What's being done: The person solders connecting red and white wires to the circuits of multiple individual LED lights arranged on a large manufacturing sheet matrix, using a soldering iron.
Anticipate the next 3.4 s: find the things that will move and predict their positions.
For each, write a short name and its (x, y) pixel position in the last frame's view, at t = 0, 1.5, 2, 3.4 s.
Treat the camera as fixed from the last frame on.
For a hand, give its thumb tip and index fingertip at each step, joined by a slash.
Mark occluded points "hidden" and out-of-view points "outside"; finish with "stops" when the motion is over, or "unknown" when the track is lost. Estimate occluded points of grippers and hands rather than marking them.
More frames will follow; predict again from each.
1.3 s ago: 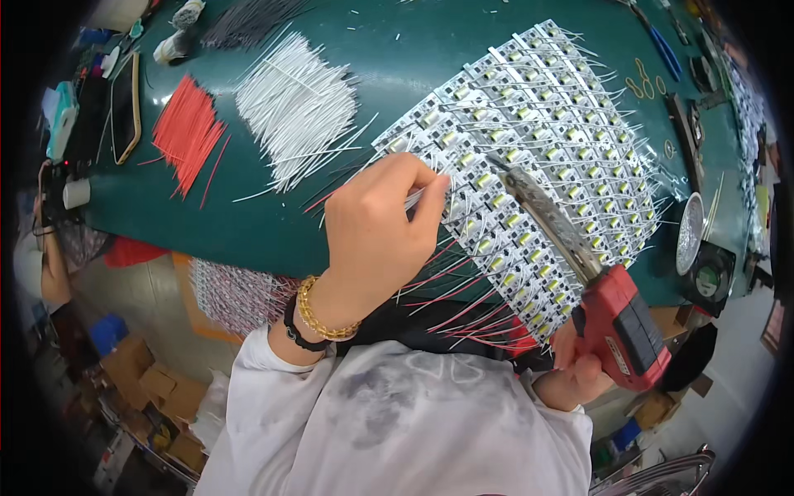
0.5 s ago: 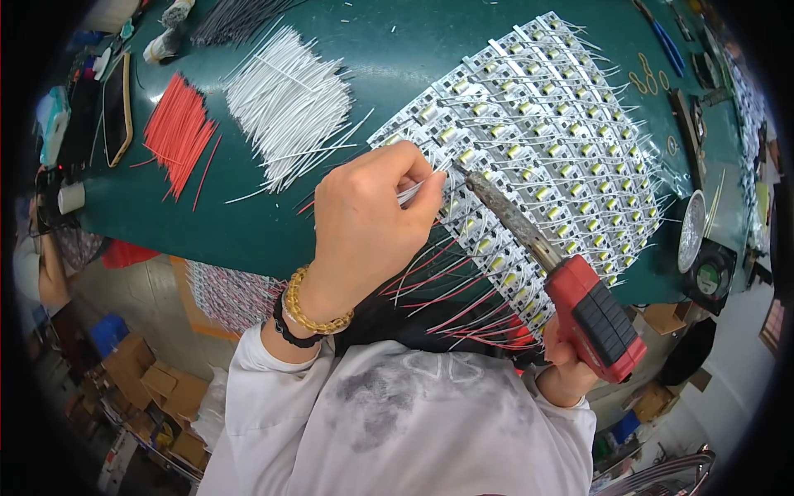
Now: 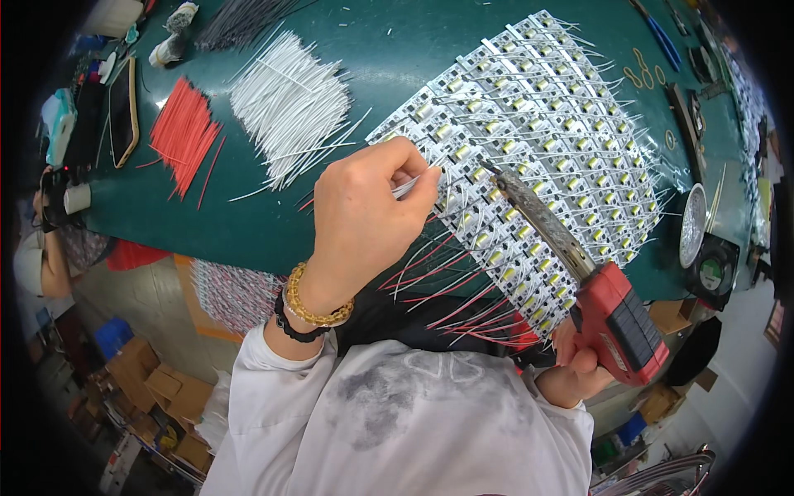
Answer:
red soldering gun: (595, 285) (624, 322) (585, 291) (687, 329)
small bunch of white wires: (406, 187) hidden (415, 207) (375, 197)
left hand: (430, 172)/(415, 174) (446, 189)/(437, 195) (443, 193)/(429, 192) (404, 179)/(403, 177)
right hand: (573, 369)/(581, 303) (603, 402)/(601, 317) (562, 376)/(569, 315) (668, 342)/(668, 324)

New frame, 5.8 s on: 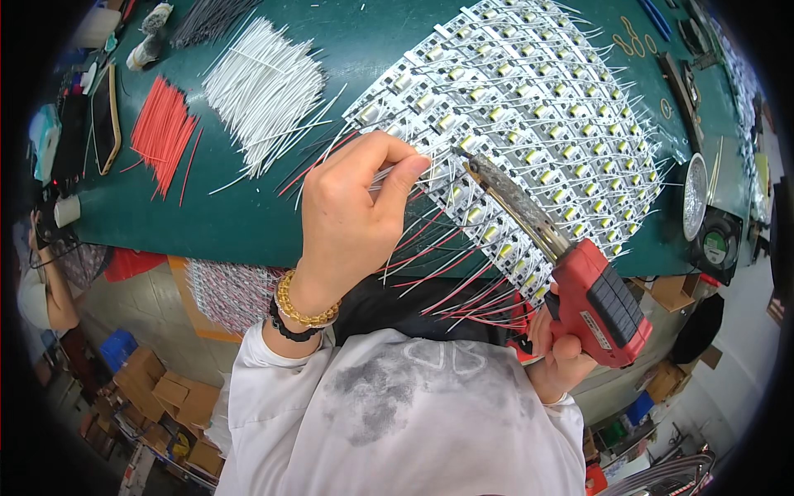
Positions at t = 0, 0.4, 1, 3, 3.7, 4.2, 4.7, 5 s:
red soldering gun: hidden hidden (579, 268) (580, 311) (587, 302) (576, 268) (571, 283) (586, 313)
small bunch of white wires: (383, 179) (381, 178) (377, 178) hidden (367, 197) (375, 198) (372, 195) (358, 203)

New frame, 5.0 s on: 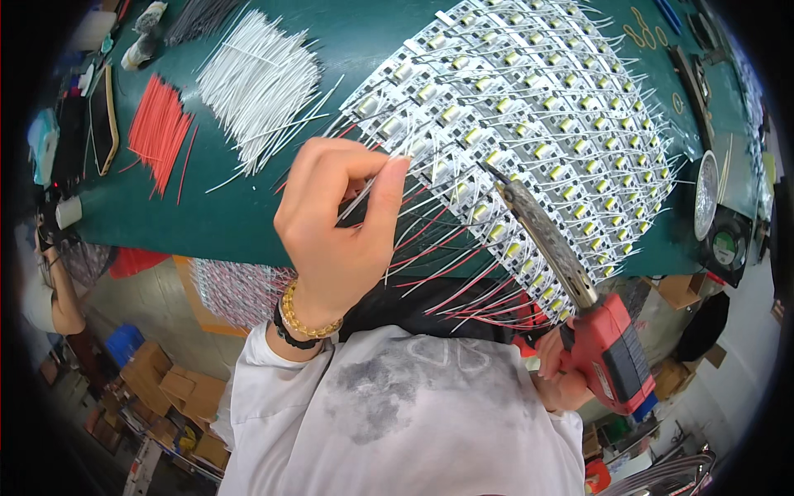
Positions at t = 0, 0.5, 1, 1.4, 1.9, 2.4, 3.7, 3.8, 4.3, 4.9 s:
red soldering gun: (594, 312) (597, 330) (585, 317) (576, 322) (599, 330) (583, 333) (576, 323) (577, 322) (588, 335) (606, 348)
small bunch of white wires: (356, 201) (429, 236) (422, 231) (420, 225) (405, 217) (458, 253) (457, 239) (456, 239) (455, 241) hidden
left hand: (397, 171)/(386, 173) (455, 216)/(450, 217) (452, 215)/(445, 219) (450, 210)/(440, 214) (443, 201)/(435, 205) (475, 236)/(469, 245) (477, 225)/(469, 237) (477, 225)/(469, 238) (475, 225)/(465, 239) (492, 270)/(499, 269)
right hand: (566, 344)/(556, 345) (571, 396)/(564, 349) (552, 365)/(563, 346) (534, 376)/(552, 356) (573, 392)/(569, 342) (555, 362)/(548, 365) (535, 354)/(545, 343) (536, 360)/(548, 350) (573, 392)/(567, 332) (577, 421)/(578, 346)

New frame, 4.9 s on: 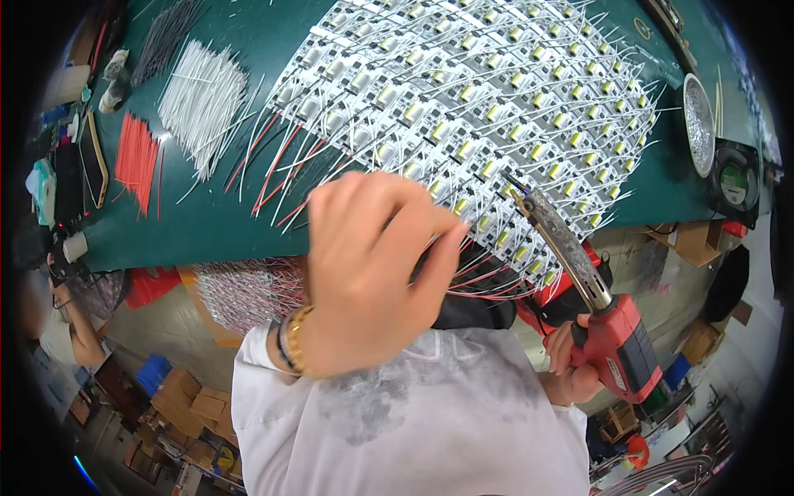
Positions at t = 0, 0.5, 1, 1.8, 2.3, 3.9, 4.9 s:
red soldering gun: (608, 312) (589, 308) (589, 313) (588, 307) (623, 290) (607, 334) (590, 318)
left hand: (443, 230)/(442, 226) (442, 202)/(442, 202) (441, 198)/(440, 201) (445, 199)/(440, 201) (433, 196)/(430, 192) (470, 227)/(460, 242) (467, 225)/(457, 240)
right hand: (582, 400)/(576, 313) (550, 355)/(561, 363) (550, 352)/(566, 360) (570, 372)/(566, 329) (594, 366)/(595, 292) (566, 389)/(570, 363) (557, 384)/(565, 375)

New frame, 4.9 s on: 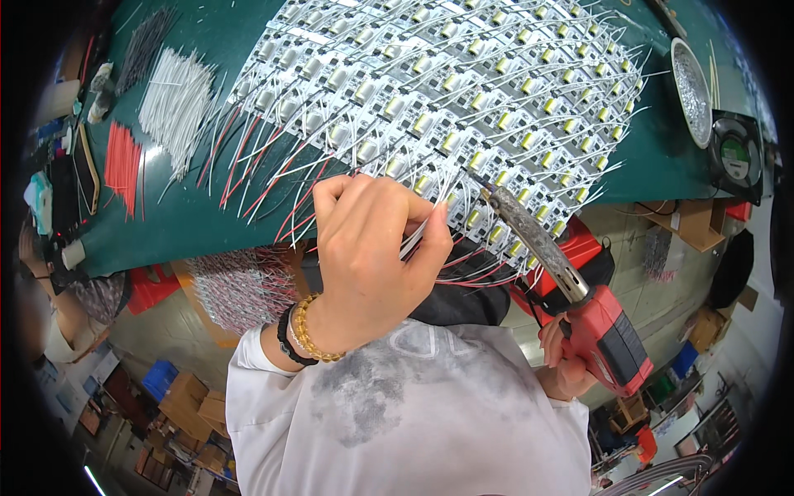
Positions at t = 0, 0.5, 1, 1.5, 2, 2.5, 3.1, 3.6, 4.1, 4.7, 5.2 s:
red soldering gun: (587, 305) (625, 322) (585, 314) (594, 319) (619, 331) (591, 322) (594, 325) (609, 335) (603, 342) (592, 337) (591, 336)
small bunch of white wires: (414, 238) (437, 253) (435, 252) (437, 249) (455, 270) (457, 262) (457, 254) (441, 260) (452, 267) (464, 274) hidden
left hand: (435, 209)/(422, 225) (462, 231)/(452, 248) (455, 225)/(445, 244) (457, 225)/(449, 241) (475, 247)/(467, 259) (473, 240)/(465, 255) (471, 237)/(461, 253) (419, 269)/(413, 277) (488, 250)/(483, 263) (485, 244)/(482, 260) unknown
right hand: (553, 378)/(563, 367) (596, 399)/(591, 313) (554, 371)/(560, 357) (565, 374)/(568, 344) (593, 407)/(588, 324) (557, 368)/(566, 371) (580, 382)/(578, 337) (572, 386)/(580, 364) (583, 396)/(573, 373) (553, 373)/(561, 363) (552, 369)/(562, 368)

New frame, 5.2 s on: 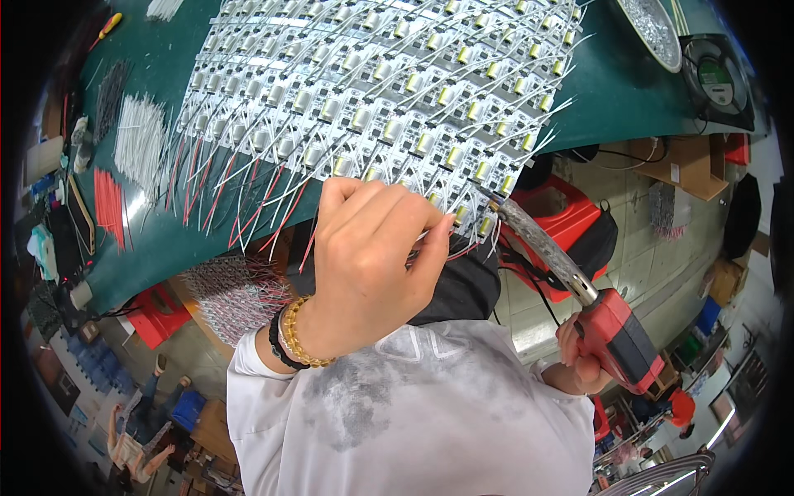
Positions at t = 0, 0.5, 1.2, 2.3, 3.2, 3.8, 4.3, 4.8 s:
red soldering gun: (595, 306) (622, 314) (595, 309) (601, 316) (624, 206) (583, 124) (611, 153) (609, 226)
small bunch of red wires: hidden hidden hidden hidden hidden (115, 186) (80, 208) (95, 186)
right hand: (557, 347)/(568, 345) (598, 377)/(586, 346) (585, 368)/(580, 333) (579, 374)/(583, 339) (579, 286)/(598, 198) (526, 236)/(598, 174) (577, 239)/(600, 199) (556, 323)/(589, 218)

